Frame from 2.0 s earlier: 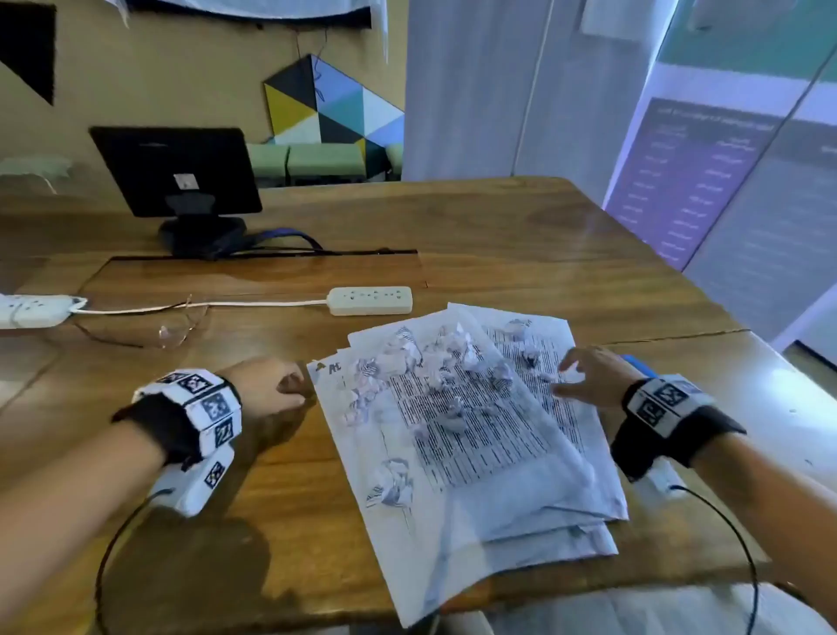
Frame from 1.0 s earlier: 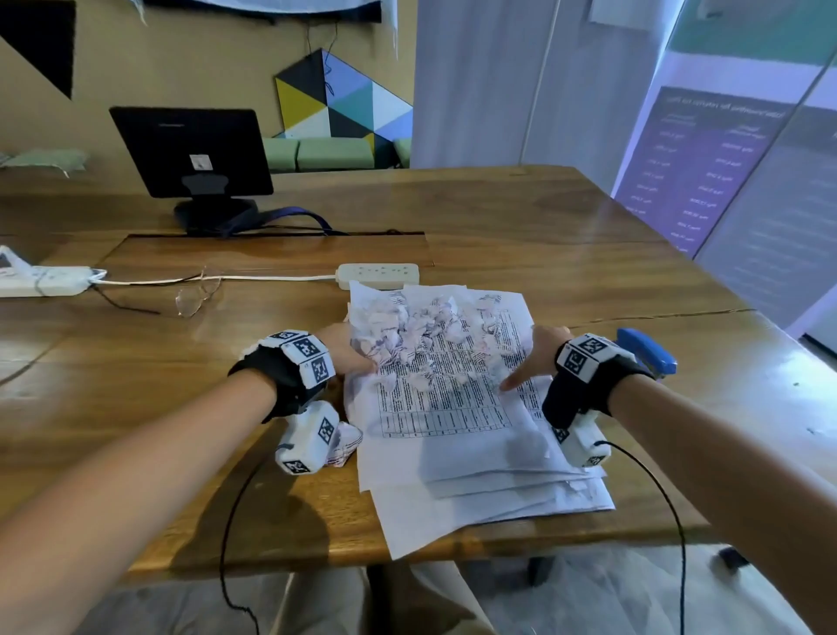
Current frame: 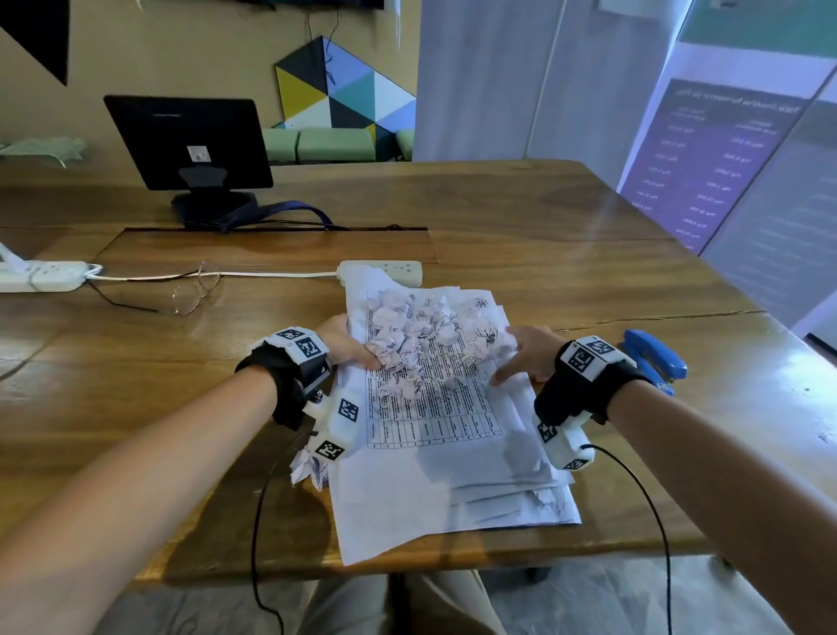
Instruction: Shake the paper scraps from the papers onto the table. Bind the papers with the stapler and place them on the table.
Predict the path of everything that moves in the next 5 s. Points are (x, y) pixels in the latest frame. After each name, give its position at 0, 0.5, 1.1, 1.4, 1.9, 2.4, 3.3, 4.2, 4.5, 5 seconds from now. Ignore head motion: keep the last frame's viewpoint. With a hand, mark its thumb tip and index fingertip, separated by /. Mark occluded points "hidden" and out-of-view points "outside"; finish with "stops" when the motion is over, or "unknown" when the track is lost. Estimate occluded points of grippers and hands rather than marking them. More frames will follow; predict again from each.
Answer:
stack of printed papers: (438, 406) (438, 408) (440, 384) (443, 337) (448, 245) (450, 174) (450, 201) (448, 194) (445, 189) (444, 180)
bunch of crumpled paper scraps: (429, 335) (427, 336) (419, 318) (420, 280) (442, 416) stops
left hand: (381, 374)/(373, 343) (382, 365)/(356, 320) (384, 353)/(357, 316) (388, 319)/(361, 283) (375, 285)/(344, 237) (396, 204)/(378, 176) (405, 213)/(383, 172) (381, 189)/(367, 150) (382, 190)/(380, 171) (379, 168)/(374, 153)
right hand: (481, 385)/(504, 347) (482, 359)/(498, 349) (481, 334)/(488, 309) (495, 292)/(500, 274) (518, 243)/(525, 226) (537, 189)/(544, 165) (510, 210)/(519, 183) (507, 209)/(506, 181) (503, 194)/(500, 174) (501, 184)/(497, 171)

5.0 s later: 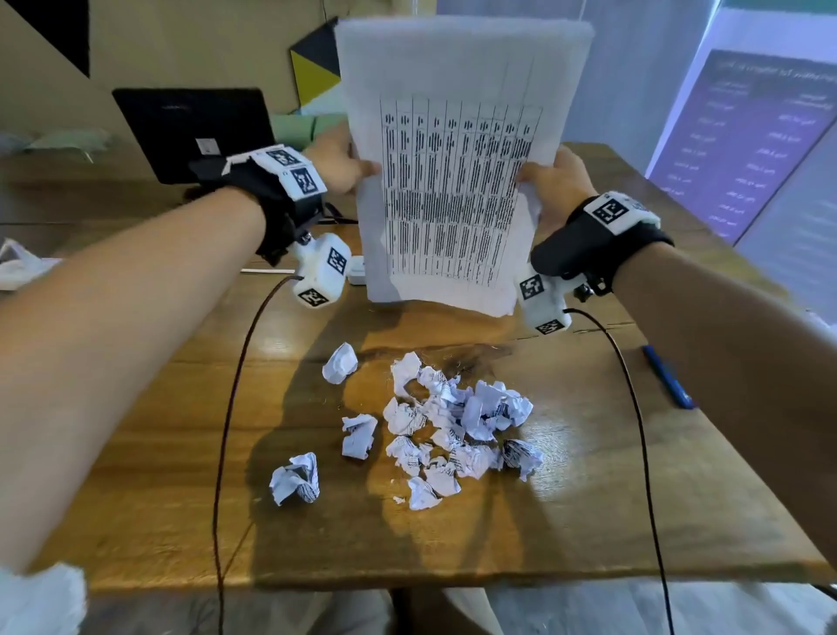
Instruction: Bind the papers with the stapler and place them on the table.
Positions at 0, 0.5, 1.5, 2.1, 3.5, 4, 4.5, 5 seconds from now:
stack of printed papers: (454, 173) (458, 161) (458, 179) (448, 192) (441, 199) (438, 197) (431, 197) (437, 199)
blue stapler: (670, 377) (670, 377) hidden hidden hidden hidden (670, 362) (614, 268)
left hand: (382, 162)/(378, 145) (373, 154)/(370, 122) (376, 149)/(367, 117) (375, 190)/(373, 165) (373, 153)/(366, 135) (388, 122)/(375, 110) (384, 119)/(373, 103) (387, 117)/(373, 94)
right hand: (515, 177)/(511, 162) (524, 152)/(519, 134) (521, 155)/(521, 147) (507, 188)/(508, 178) (506, 186)/(503, 174) (604, 313)/(622, 296) (654, 352)/(675, 365) (589, 249)/(603, 262)

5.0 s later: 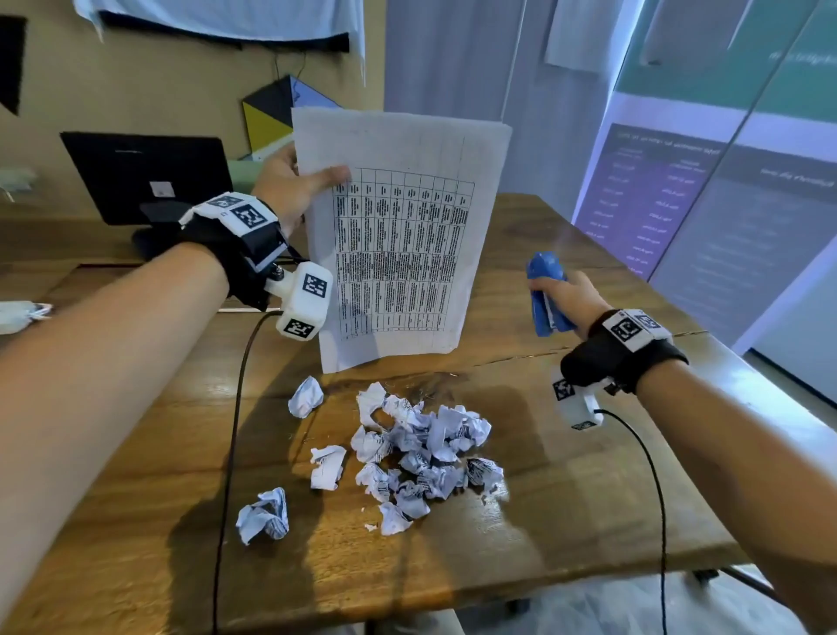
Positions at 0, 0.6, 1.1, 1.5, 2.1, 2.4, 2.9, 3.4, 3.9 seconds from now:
stack of printed papers: (398, 241) (400, 231) (401, 212) (401, 235) (400, 256) (400, 257) (398, 257) (377, 264) (378, 279)
blue stapler: (547, 293) (483, 199) (481, 199) (472, 233) (480, 223) (490, 199) (546, 58) (356, 42) (316, 49)
left hand: (352, 171)/(338, 151) (330, 147)/(317, 128) (330, 137)/(316, 110) (332, 201)/(321, 169) (330, 171)/(318, 155) (330, 161)/(316, 145) (328, 138)/(320, 125) (338, 145)/(328, 134) (347, 213)/(341, 197)
right hand: (529, 283)/(541, 294) (470, 187)/(480, 191) (465, 183)/(479, 179) (458, 221)/(464, 222) (469, 212)/(475, 209) (478, 186)/(483, 185) (533, 25)/(549, 33) (322, 10)/(349, 22) (289, 39)/(323, 62)

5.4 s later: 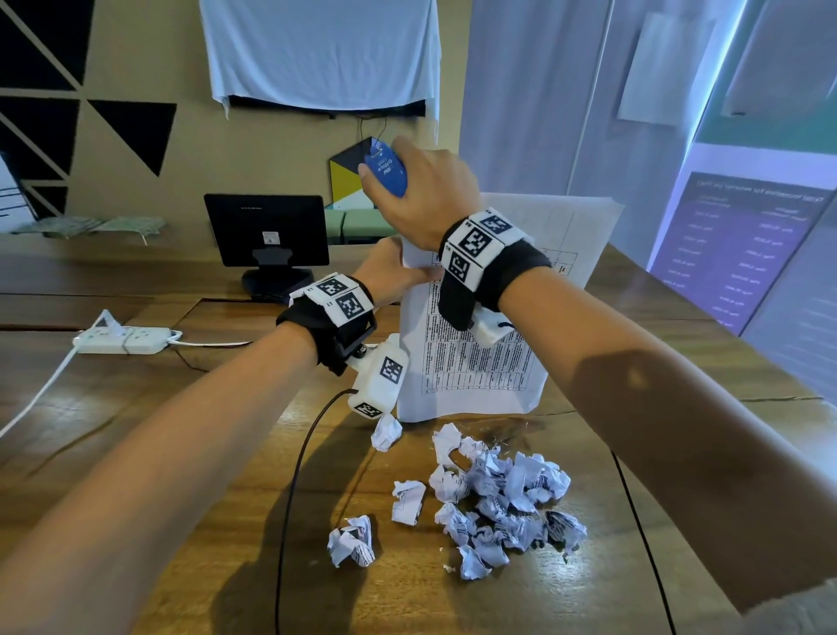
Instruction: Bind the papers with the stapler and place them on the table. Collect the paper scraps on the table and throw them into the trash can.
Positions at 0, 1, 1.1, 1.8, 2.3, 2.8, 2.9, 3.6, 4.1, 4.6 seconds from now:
stack of printed papers: (471, 338) (489, 303) (487, 304) (484, 300) (477, 291) (518, 263) (529, 277) (539, 336) stops
blue stapler: (386, 168) (624, 233) (641, 335) (649, 482) stops
left hand: (443, 274)/(438, 254) (474, 217)/(460, 222) (475, 212)/(459, 217) (465, 284)/(451, 272) (435, 343)/(428, 339) (482, 270)/(475, 278) (496, 289)/(490, 299) (511, 372)/(511, 363) (506, 346)/(498, 333) (475, 483)/(449, 420)
right hand: (362, 163)/(397, 177) (615, 184)/(619, 197) (614, 304)/(638, 314) (573, 417)/(600, 399) (511, 376)/(512, 357) (584, 315)/(579, 318) (598, 318)/(594, 318) (605, 348)/(616, 360) (606, 361)/(630, 341) (529, 511)/(524, 429)

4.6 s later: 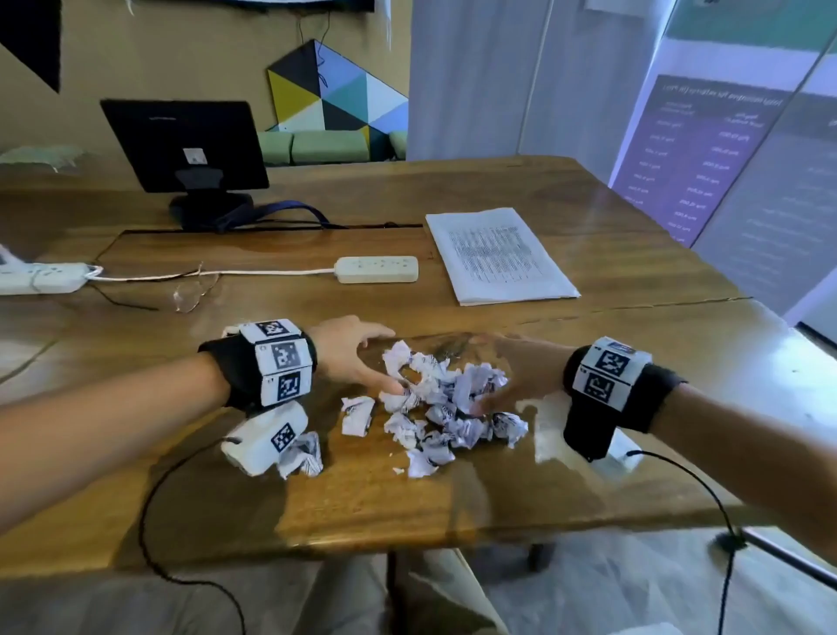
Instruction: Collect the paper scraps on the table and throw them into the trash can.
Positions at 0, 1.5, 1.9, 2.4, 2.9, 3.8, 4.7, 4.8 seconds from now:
bunch of crumpled paper scraps: (432, 406) (381, 383) (382, 334) (613, 385) outside outside stops
bunch of crumpled paper scraps: (479, 385) (451, 365) (493, 330) (725, 424) outside outside hidden hidden
left hand: (417, 390)/(396, 336) (388, 410)/(393, 378) (397, 363)/(403, 329) (692, 445)/(697, 399) outside outside (712, 629)/(715, 609) (715, 618)/(719, 599)
right hand: (473, 413)/(472, 340) (451, 392)/(445, 367) (477, 354)/(474, 340) (690, 447)/(683, 433) outside outside outside (765, 632)/(751, 621)

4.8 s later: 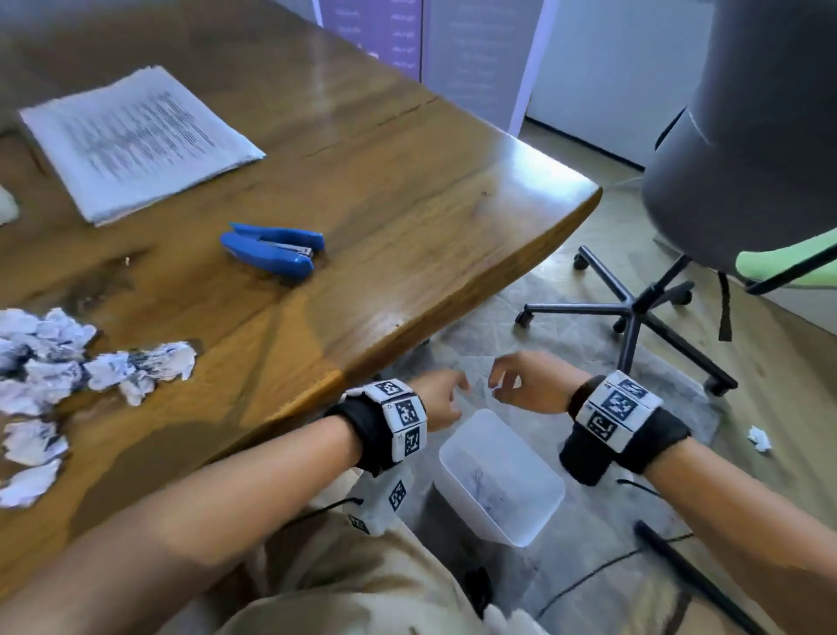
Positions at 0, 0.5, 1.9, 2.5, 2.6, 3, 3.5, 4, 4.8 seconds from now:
small handful of paper scraps: (39, 347) (39, 347) outside outside outside outside (363, 327) (487, 411) hidden
small handful of paper scraps: (141, 368) hidden outside (1, 368) (2, 348) (96, 269) (438, 296) (534, 445) hidden
left hand: (462, 404)/(468, 386) (199, 390)/(212, 360) outside outside outside outside (347, 344)/(340, 346) (498, 421)/(477, 419) (513, 439)/(489, 425)
right hand: (495, 393)/(489, 389) (270, 356)/(264, 316) outside outside (2, 367)/outside (82, 296)/(79, 244) (420, 325)/(408, 297) (537, 461)/(531, 443) (537, 474)/(531, 469)

